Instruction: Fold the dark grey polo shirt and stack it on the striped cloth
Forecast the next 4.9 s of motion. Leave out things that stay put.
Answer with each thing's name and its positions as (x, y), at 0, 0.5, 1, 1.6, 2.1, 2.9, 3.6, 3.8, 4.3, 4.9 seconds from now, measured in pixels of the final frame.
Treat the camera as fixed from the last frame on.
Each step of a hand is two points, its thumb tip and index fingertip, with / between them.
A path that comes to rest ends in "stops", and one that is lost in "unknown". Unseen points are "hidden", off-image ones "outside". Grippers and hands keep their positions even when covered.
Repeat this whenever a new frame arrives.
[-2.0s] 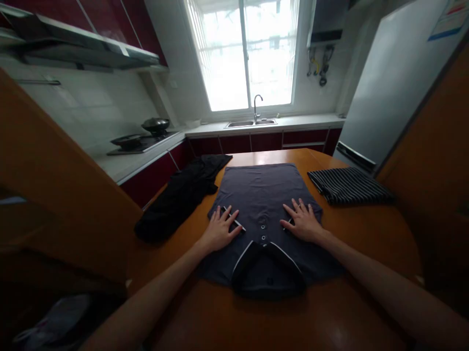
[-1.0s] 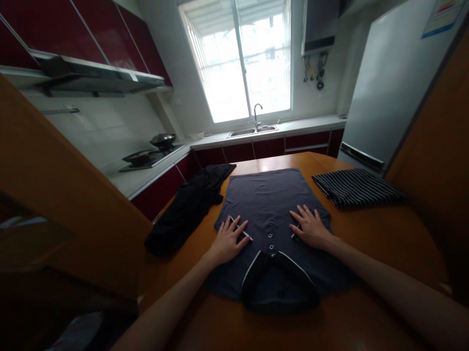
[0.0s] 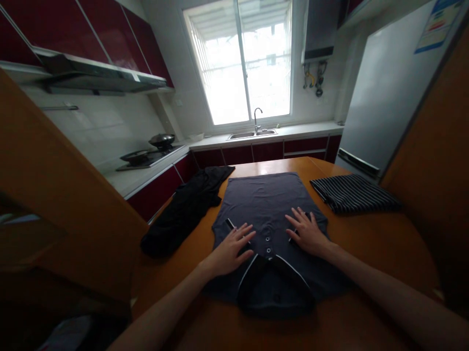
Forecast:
left hand: (252, 252)/(258, 233) (263, 325)/(270, 265) (240, 302)/(259, 278) (246, 261)/(248, 259) (226, 272)/(228, 265) (214, 277)/(210, 283) (275, 290)/(280, 254) (277, 292)/(280, 253) (281, 300)/(281, 257) (280, 296)/(278, 255)
right hand: (288, 229)/(285, 216) (302, 324)/(281, 267) (304, 306)/(288, 289) (293, 254)/(290, 254) (323, 269)/(323, 266) (341, 266)/(344, 268) (280, 288)/(275, 250) (280, 284)/(277, 250) (285, 276)/(280, 247) (281, 282)/(275, 255)

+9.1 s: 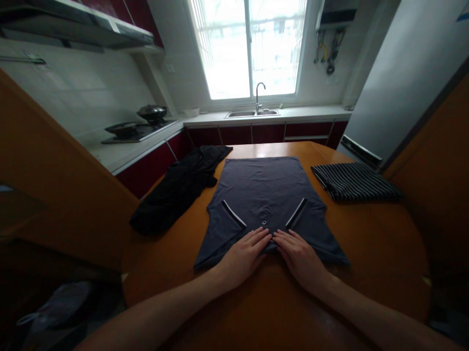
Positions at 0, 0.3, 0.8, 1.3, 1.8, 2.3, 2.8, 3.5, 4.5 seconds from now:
dark grey polo shirt: (264, 208) (264, 207) (264, 207) (264, 207) (264, 208) (264, 208) (264, 208) (265, 208) (266, 222)
left hand: (264, 254)/(275, 237) (264, 254)/(277, 241) (266, 251)/(277, 243) (269, 258)/(276, 241) (254, 252)/(276, 239) (218, 253)/(242, 240) (204, 259)/(222, 251) (202, 260)/(218, 256) (202, 256)/(206, 259)
right hand: (281, 247)/(269, 240) (281, 247)/(268, 241) (279, 255)/(269, 240) (285, 248)/(269, 240) (290, 249)/(270, 238) (327, 250)/(302, 237) (336, 257)/(318, 250) (339, 258)/(320, 251) (354, 256)/(347, 259)

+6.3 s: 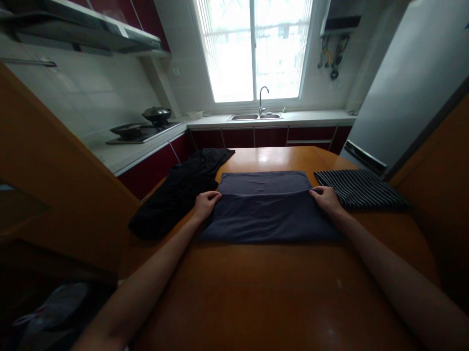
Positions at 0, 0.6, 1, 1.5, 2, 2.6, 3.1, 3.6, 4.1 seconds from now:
left hand: (222, 195)/(221, 196) (265, 217)/(268, 203) (246, 212)/(242, 198) (222, 195)/(225, 195) (224, 197)/(223, 196) (222, 196)/(223, 197) (254, 215)/(255, 201) (259, 223)/(259, 206) (236, 208)/(236, 198)
right hand: (309, 191)/(308, 193) (268, 213)/(266, 199) (287, 207)/(290, 195) (313, 194)/(312, 194) (313, 194)/(312, 196) (314, 194)/(314, 195) (297, 196)/(297, 187) (289, 202)/(293, 193) (295, 200)/(295, 190)

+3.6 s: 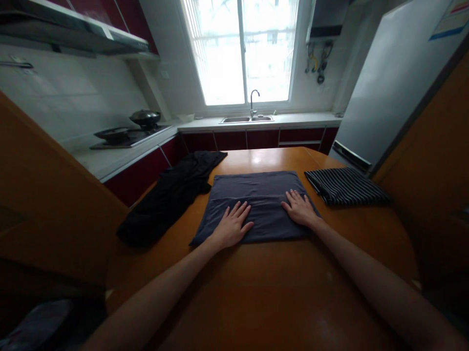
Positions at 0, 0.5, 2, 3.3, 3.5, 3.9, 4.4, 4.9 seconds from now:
dark grey polo shirt: (259, 206) (259, 206) (259, 206) (265, 253) (264, 244) (263, 224) stops
left hand: (253, 223)/(252, 206) (229, 210)/(229, 200) (215, 247)/(221, 225) (184, 302)/(195, 299) (182, 267)/(193, 262) (211, 203)/(211, 203) (212, 204)/(212, 206) (243, 210)/(245, 199)
right hand: (282, 202)/(286, 193) (287, 199)/(287, 189) (305, 236)/(296, 216) unknown

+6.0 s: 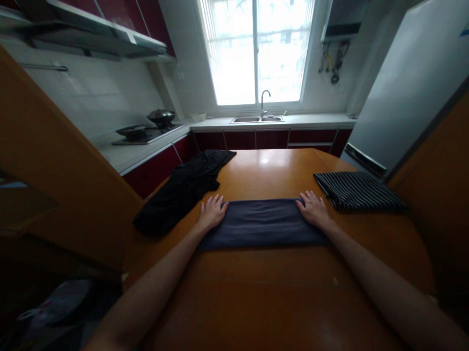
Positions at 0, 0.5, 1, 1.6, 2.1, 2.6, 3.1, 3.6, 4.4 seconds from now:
left hand: (227, 202)/(223, 196) (261, 226)/(262, 212) stops
right hand: (298, 201)/(302, 194) (265, 225)/(263, 211) (263, 228)/(263, 213) (267, 224)/(268, 210) (289, 204)/(292, 195) (285, 207)/(285, 196) (268, 224)/(268, 210) (275, 216)/(275, 204) (278, 213)/(278, 202)

